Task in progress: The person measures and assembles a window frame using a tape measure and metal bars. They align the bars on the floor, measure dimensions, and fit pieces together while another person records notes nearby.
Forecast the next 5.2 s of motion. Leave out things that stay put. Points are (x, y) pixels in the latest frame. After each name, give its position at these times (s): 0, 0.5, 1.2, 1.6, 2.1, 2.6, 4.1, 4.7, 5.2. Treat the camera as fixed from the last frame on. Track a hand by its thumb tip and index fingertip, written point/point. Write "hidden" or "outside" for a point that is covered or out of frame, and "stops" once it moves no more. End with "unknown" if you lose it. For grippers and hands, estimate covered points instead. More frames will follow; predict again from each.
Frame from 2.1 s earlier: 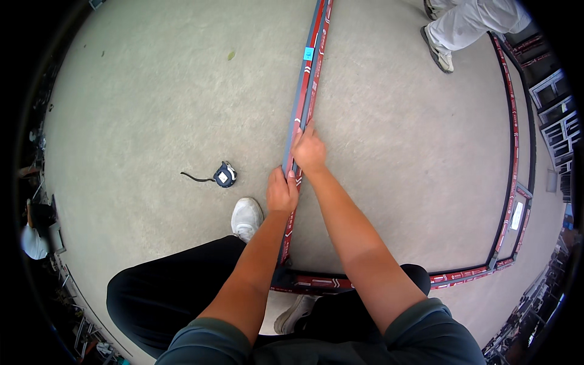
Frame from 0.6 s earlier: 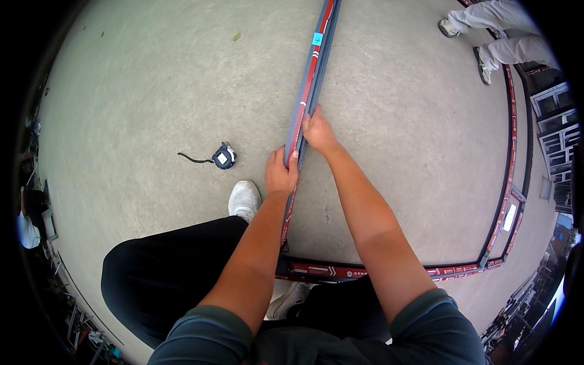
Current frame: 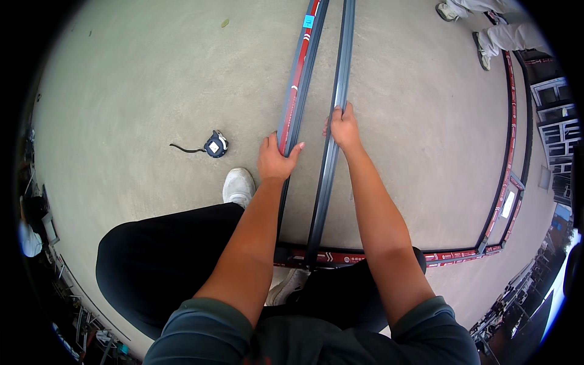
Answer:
long grey metal bar with red tape: (343, 68) (345, 61) (319, 44) (289, 27) (281, 26) (280, 34) outside stops
left hand: (302, 145)/(280, 136) (300, 143)/(279, 133) (284, 137)/(276, 134) (290, 139)/(279, 125) (267, 139)/(263, 135) (256, 138)/(248, 130) (258, 296)/(261, 269) unknown
right hand: (336, 108)/(337, 105) (353, 119)/(347, 124) (313, 82)/(326, 84) (280, 67)/(296, 61) (370, 144)/(370, 137) (379, 165)/(380, 154) (323, 362)/(329, 348) outside outside

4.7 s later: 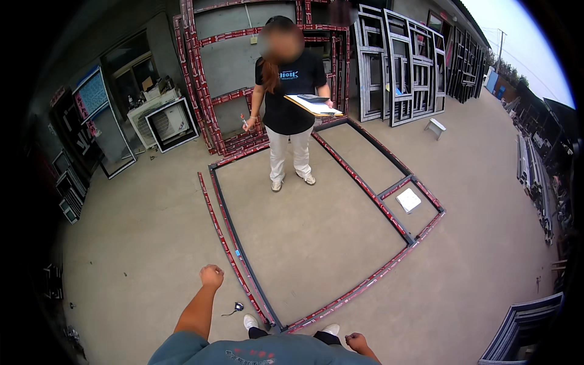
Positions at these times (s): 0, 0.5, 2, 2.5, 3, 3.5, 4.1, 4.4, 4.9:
left hand: (222, 275)/(221, 275) (279, 280)/(275, 280) (344, 193)/(339, 194) (357, 174)/(354, 174) (361, 188)/(363, 184) (382, 211)/(389, 206) (384, 215)/(389, 210) (384, 214)/(389, 210) (377, 203)/(383, 193)
right hand: (346, 337)/(349, 340) (406, 332)/(405, 332) (429, 221)/(430, 225) (418, 205)/(419, 211) (404, 222)/(406, 221) (394, 227)/(400, 222) (393, 227)/(399, 222) (394, 225)/(399, 221) (378, 213)/(382, 213)

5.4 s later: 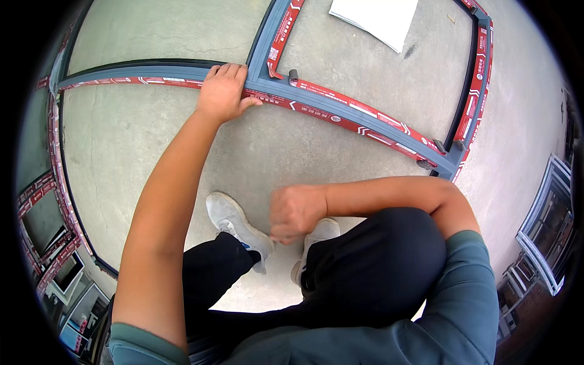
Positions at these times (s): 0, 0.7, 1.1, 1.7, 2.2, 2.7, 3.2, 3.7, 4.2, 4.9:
long grey metal bar with red tape: (192, 85) (192, 85) (192, 85) (192, 85) (192, 85) (192, 85) (192, 85) (228, 88) (233, 91) (244, 85)
left hand: (259, 101)/(243, 67) (253, 99)/(241, 64) (303, 117)/(317, 61) (354, 133)/(383, 110) (357, 130)/(387, 109) (358, 131)/(387, 109) (355, 131)/(384, 111) (355, 128)/(383, 107) (355, 128)/(380, 107) (358, 145)/(361, 143)
right hand: (289, 193)/(298, 184) (330, 153)/(343, 153) (389, 129)/(399, 112) (414, 144)/(435, 140) (443, 165)/(458, 182) (446, 186)/(457, 200) (447, 170)/(463, 180) (441, 155)/(428, 170) (437, 157)/(426, 164) (425, 166)/(421, 164)

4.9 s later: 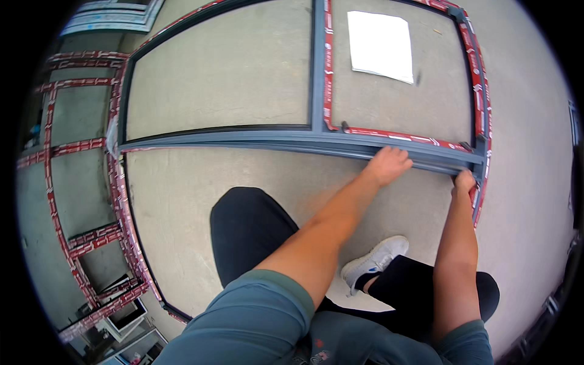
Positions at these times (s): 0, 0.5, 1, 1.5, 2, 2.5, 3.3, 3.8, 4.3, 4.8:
long grey metal bar with red tape: (287, 148) (242, 159) (242, 187) (281, 185) (284, 167) (274, 130) (251, 109) (259, 115) stops
left hand: (387, 167)/(390, 164) (389, 182)/(386, 181) (390, 193)/(393, 183) (378, 187)/(367, 179) (379, 178)/(383, 162) (355, 139)/(355, 123) (320, 115)/(318, 99) (316, 132)/(278, 109) (320, 144)/(272, 127) (322, 147)/(276, 124)
right hand: (447, 163)/(443, 163) (449, 177)/(447, 175) (464, 178)/(460, 176) (457, 166)/(469, 177) (497, 168)/(490, 176) (486, 131)/(482, 137) (457, 173)/(472, 170) (450, 169)/(461, 174) stops

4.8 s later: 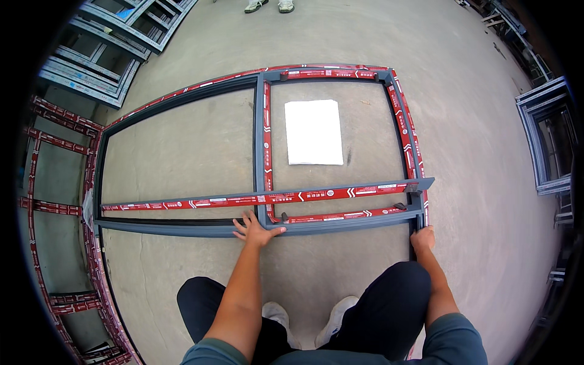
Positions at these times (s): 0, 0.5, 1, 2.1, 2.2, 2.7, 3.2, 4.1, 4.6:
shorter grey metal bar with red tape: (413, 254) (424, 264) (418, 267) (373, 289) stops
right hand: (412, 230)/(426, 228) (412, 232)/(426, 223) (404, 234)/(410, 233) (384, 249)/(379, 254) (428, 244)/(413, 249) (391, 353)/(394, 348) outside (87, 236)/(89, 231) (97, 229)/(91, 228)

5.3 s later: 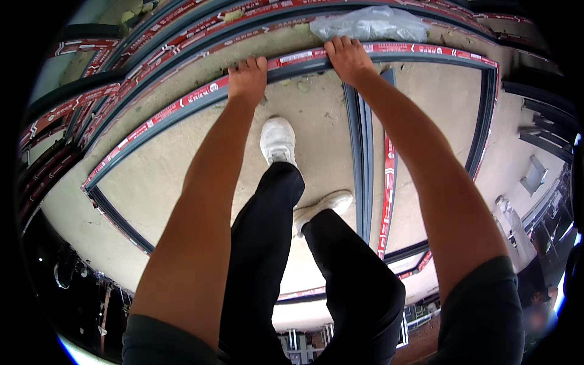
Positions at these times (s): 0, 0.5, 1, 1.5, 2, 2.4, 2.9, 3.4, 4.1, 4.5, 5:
shorter grey metal bar with red tape: (203, 99) (199, 114) (197, 142) (201, 162) (227, 176) stops
left hand: (256, 76)/(256, 64) (252, 102)/(250, 92) (265, 134)/(267, 128) (271, 182)/(271, 168) (253, 270)/(245, 257) (211, 301)/(206, 291) (254, 332)/(256, 326) outside (342, 351)/(344, 349) (292, 358)/(294, 357) (275, 347)/(280, 346)
right hand: (339, 58)/(333, 46) (334, 81)/(329, 75) (346, 124)/(341, 119) (354, 169)/(350, 161) (332, 240)/(336, 226) (338, 336)/(340, 327) (233, 348)/(231, 342) (235, 352)/(233, 348) (258, 345)/(255, 338) (238, 354)/(237, 349) (236, 339)/(237, 337)

